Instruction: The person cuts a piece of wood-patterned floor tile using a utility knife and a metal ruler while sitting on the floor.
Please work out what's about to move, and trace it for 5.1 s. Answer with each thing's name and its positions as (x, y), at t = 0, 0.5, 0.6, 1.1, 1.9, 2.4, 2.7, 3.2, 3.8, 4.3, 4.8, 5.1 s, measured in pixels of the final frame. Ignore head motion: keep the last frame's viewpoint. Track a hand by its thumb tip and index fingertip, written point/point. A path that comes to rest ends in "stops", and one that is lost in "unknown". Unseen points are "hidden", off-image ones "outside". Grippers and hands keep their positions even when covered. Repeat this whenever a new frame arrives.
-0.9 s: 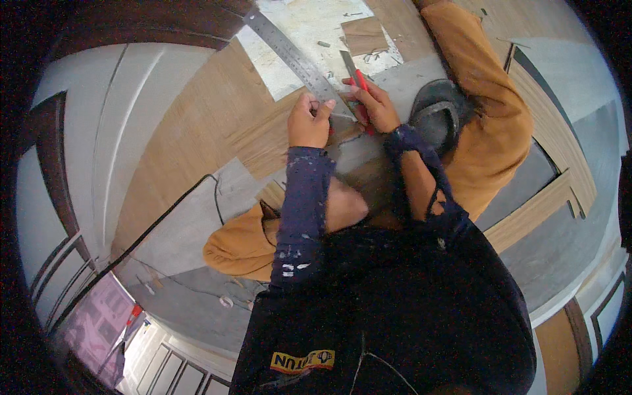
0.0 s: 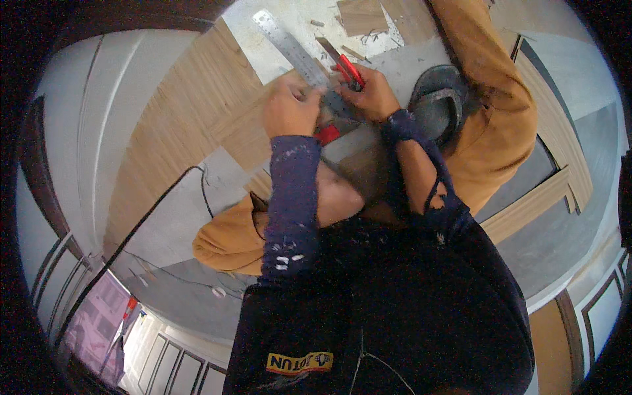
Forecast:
metal try-square ruler with red handle: (310, 71) (318, 80) (319, 81) (324, 83) (315, 78) (319, 79) (311, 73) (303, 73) stops
red utility knife: (348, 69) (349, 70) (348, 69) (345, 67) (347, 129) (359, 124) (347, 122) (347, 118) (354, 128) (355, 127) (359, 124) (358, 122)
left hand: (318, 88)/(297, 89) (314, 72)/(302, 60) (315, 71)/(300, 60) (312, 76)/(300, 63) (315, 75)/(303, 66) (316, 75)/(307, 64) (312, 73)/(302, 66) (301, 74)/(292, 62) (296, 69)/(286, 77) (295, 71)/(283, 68) (300, 70)/(290, 65) (300, 69)/(289, 64)
right hand: (338, 91)/(336, 68) (334, 91)/(334, 69) (334, 91)/(335, 68) (332, 89)/(336, 66) (355, 147)/(353, 122) (368, 141)/(364, 122) (354, 132)/(351, 114) (357, 127)/(355, 113) (361, 137)/(358, 121) (362, 136)/(358, 119) (361, 134)/(359, 117) (359, 131)/(358, 116)

